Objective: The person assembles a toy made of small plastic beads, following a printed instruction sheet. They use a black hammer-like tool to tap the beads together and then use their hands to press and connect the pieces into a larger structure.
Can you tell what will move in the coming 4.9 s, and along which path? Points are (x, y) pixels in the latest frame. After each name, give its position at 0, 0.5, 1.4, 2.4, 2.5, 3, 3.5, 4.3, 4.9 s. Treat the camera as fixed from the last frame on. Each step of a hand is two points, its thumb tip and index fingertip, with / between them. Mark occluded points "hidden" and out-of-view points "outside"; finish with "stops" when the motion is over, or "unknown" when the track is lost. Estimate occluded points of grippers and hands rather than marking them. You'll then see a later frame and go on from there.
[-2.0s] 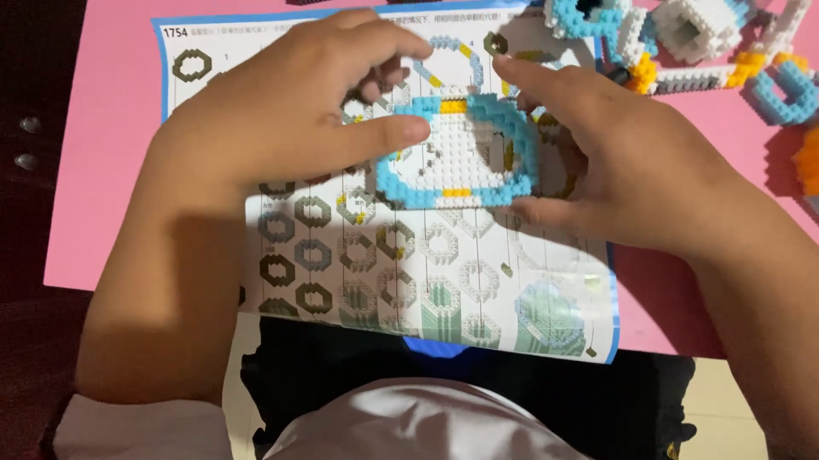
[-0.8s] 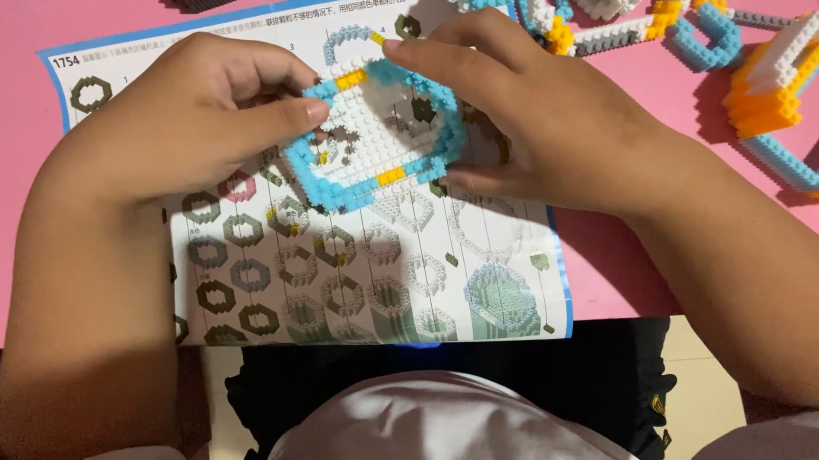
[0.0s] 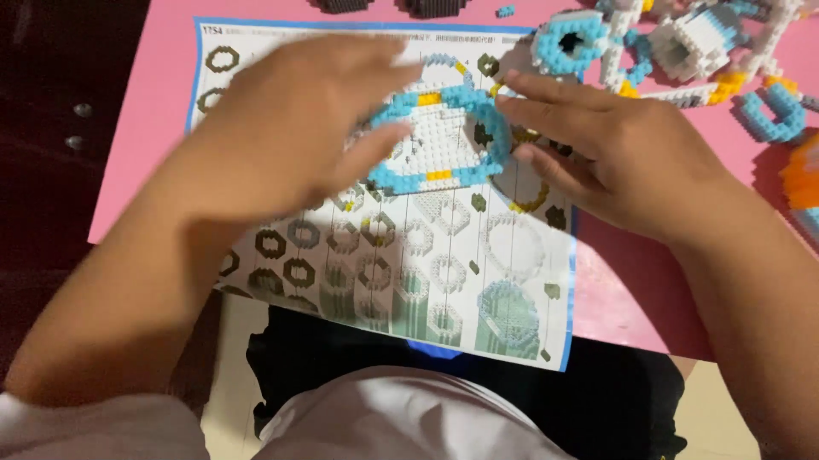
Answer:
left hand: (398, 130)/(411, 67) (440, 230)/(416, 116) (390, 151)/(378, 75) (395, 188)/(400, 108) (391, 187)/(400, 109) (388, 180)/(395, 108) (404, 203)/(390, 149) (407, 203)/(390, 177) (429, 216)/(415, 131)
right hand: (529, 159)/(504, 112) (514, 156)/(490, 100) (510, 190)/(504, 77) (505, 183)/(488, 98) (503, 183)/(486, 101) (496, 187)/(500, 143) (498, 200)/(509, 155) (499, 202)/(500, 174) (520, 199)/(503, 180)

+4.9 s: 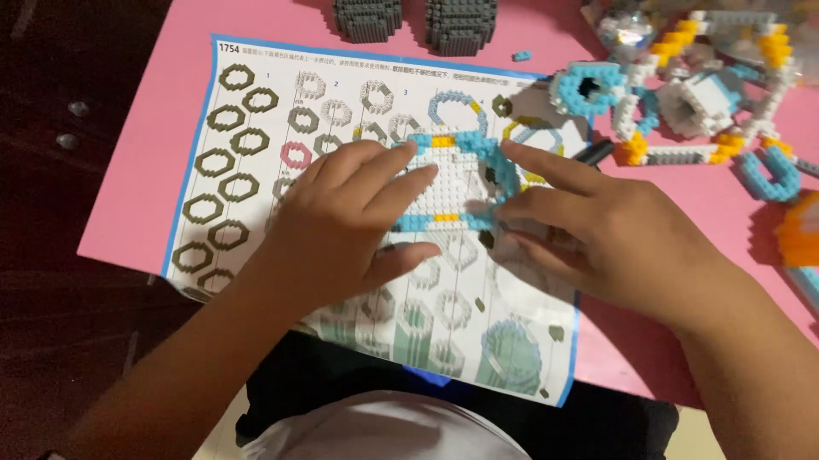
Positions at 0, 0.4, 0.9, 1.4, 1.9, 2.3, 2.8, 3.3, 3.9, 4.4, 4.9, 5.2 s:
blue, white and yellow bead ring assembly: (444, 183) (445, 200) (458, 195) (464, 199) (442, 202) (435, 205) (451, 201) (501, 257) (518, 266) (513, 267) (516, 270) (518, 272)
small black hammer tool: (594, 153) (594, 153) (622, 205) (641, 195) (625, 231) (670, 295) stops
left hand: (436, 258)/(426, 171) (469, 253)/(444, 160) (470, 234)/(484, 161) (499, 255)/(491, 161) (410, 254)/(404, 141) (377, 235)/(400, 157) (384, 253)/(391, 155) (427, 287)/(416, 216) (454, 314)/(434, 253) (463, 323)/(432, 262) (449, 319)/(430, 257) (451, 312)/(434, 256)
right hand: (522, 243)/(508, 224) (524, 256)/(497, 228) (616, 234)/(672, 239) (668, 229)/(690, 240) (605, 223)/(633, 244) (504, 245)/(494, 213) (533, 209)/(533, 181) (582, 257)/(583, 215) (597, 266)/(613, 217) (594, 250)/(611, 199) (562, 284)/(611, 232) (566, 286)/(609, 232)

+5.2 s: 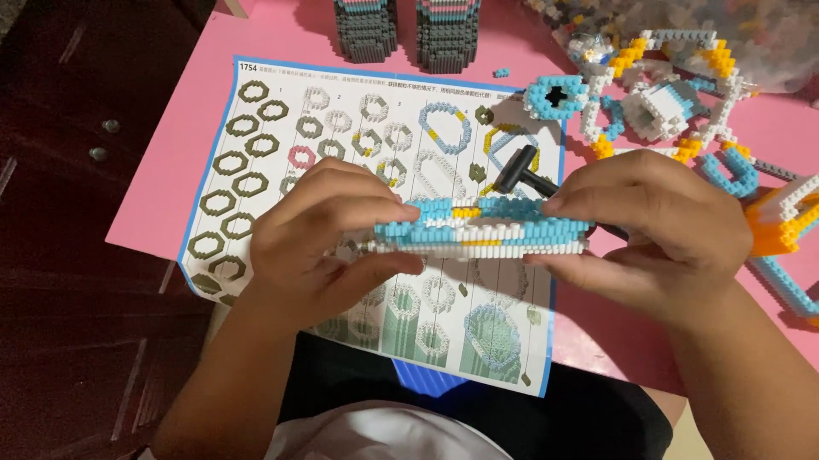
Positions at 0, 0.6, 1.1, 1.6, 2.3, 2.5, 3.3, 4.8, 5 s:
blue, white and yellow bead ring assembly: (476, 229) (474, 214) (523, 148) (545, 92) (553, 120) (554, 118) (563, 141) (531, 130) (535, 135)
left hand: (424, 270)/(408, 218) (418, 249)/(402, 190) (453, 117)/(469, 137) (489, 143)/(480, 135) (504, 179)/(463, 152) (503, 184)/(459, 170) (508, 185)/(501, 108) (510, 194)/(470, 105) (515, 193)/(478, 110)
right hand: (529, 256)/(560, 204) (521, 249)/(558, 201) (588, 194)/(592, 187) (638, 195)/(661, 108) (606, 197)/(610, 177) (612, 199)/(620, 171) (624, 212)/(637, 209) (580, 222)/(578, 212) (562, 243)/(574, 202)

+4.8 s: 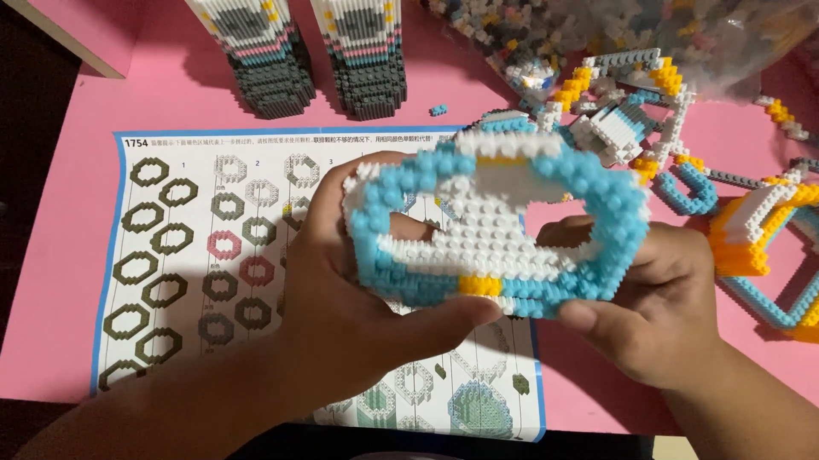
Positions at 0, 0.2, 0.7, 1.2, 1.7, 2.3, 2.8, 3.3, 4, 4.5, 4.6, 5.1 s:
blue, white and yellow bead ring assembly: (493, 224) (497, 225) (494, 234) (503, 260) (494, 250) (488, 218) (487, 219) (515, 276) (514, 296) (515, 303) (515, 303) (517, 295)
left hand: (481, 314)/(414, 190) (487, 315)/(425, 197) (488, 331)/(406, 184) (489, 340)/(407, 216) (490, 338)/(398, 205) (491, 314)/(422, 193) (492, 310)/(418, 178) (442, 276)/(495, 194) (477, 352)/(520, 295) (490, 361)/(523, 324) (497, 364)/(521, 324) (497, 369)/(528, 308)
right hand: (562, 303)/(555, 284) (544, 323)/(547, 264) (542, 329)/(551, 278) (530, 341)/(558, 264) (552, 322)/(556, 246) (610, 266)/(579, 250) (596, 245)/(591, 258) (593, 333)/(588, 228) (538, 314)/(525, 268) (538, 331)/(542, 306) (545, 322)/(541, 304) (530, 343)/(545, 299)

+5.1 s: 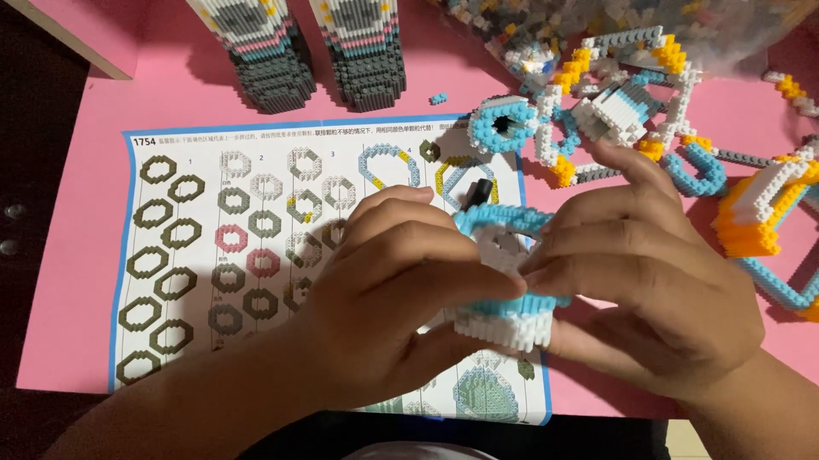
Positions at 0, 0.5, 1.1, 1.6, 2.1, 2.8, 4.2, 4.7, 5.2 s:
blue, white and yellow bead ring assembly: (507, 276) (512, 275) (507, 278) (506, 284) (501, 277) (517, 275) (523, 272) (521, 281) (508, 271)
left hand: (483, 346)/(517, 288) (495, 343)/(516, 282) (506, 332)/(515, 265) (479, 316)/(509, 283) (476, 312)/(509, 283) (502, 320)/(508, 270) (492, 324)/(493, 279) (496, 310)/(512, 287) (495, 311)/(508, 288)
right hand: (523, 326)/(537, 281) (558, 303)/(532, 284) (507, 306)/(527, 271) (517, 314)/(529, 272) (521, 317)/(532, 289) (526, 306)/(551, 279) (531, 322)/(560, 264) (521, 324)/(535, 272) (542, 303)/(532, 273)

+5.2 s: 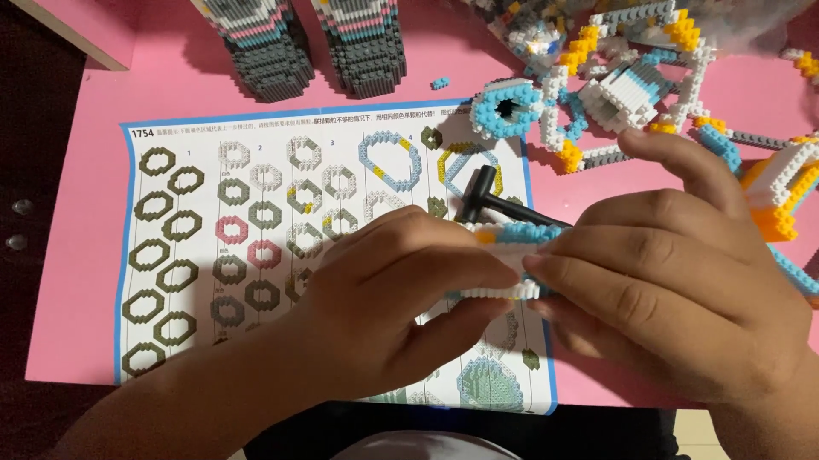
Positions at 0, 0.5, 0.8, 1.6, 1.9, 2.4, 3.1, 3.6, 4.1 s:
blue, white and yellow bead ring assembly: (509, 262) (541, 253) (542, 265) (519, 267) (540, 263) (540, 266) (531, 279) (527, 277) (516, 274)
left hand: (496, 303)/(509, 280) (475, 297)/(492, 267) (487, 289)/(499, 248) (490, 301)/(497, 280) (502, 332)/(506, 248) (486, 291)/(510, 265) (503, 335)/(518, 286) (488, 327)/(510, 282) (489, 349)/(518, 281)
right hand: (545, 295)/(534, 263) (565, 329)/(590, 221) (540, 283)/(542, 248) (507, 320)/(507, 262) (548, 285)/(554, 253) (544, 311)/(546, 248) (566, 332)/(550, 279) (542, 350)/(550, 277) (538, 326)/(549, 271)

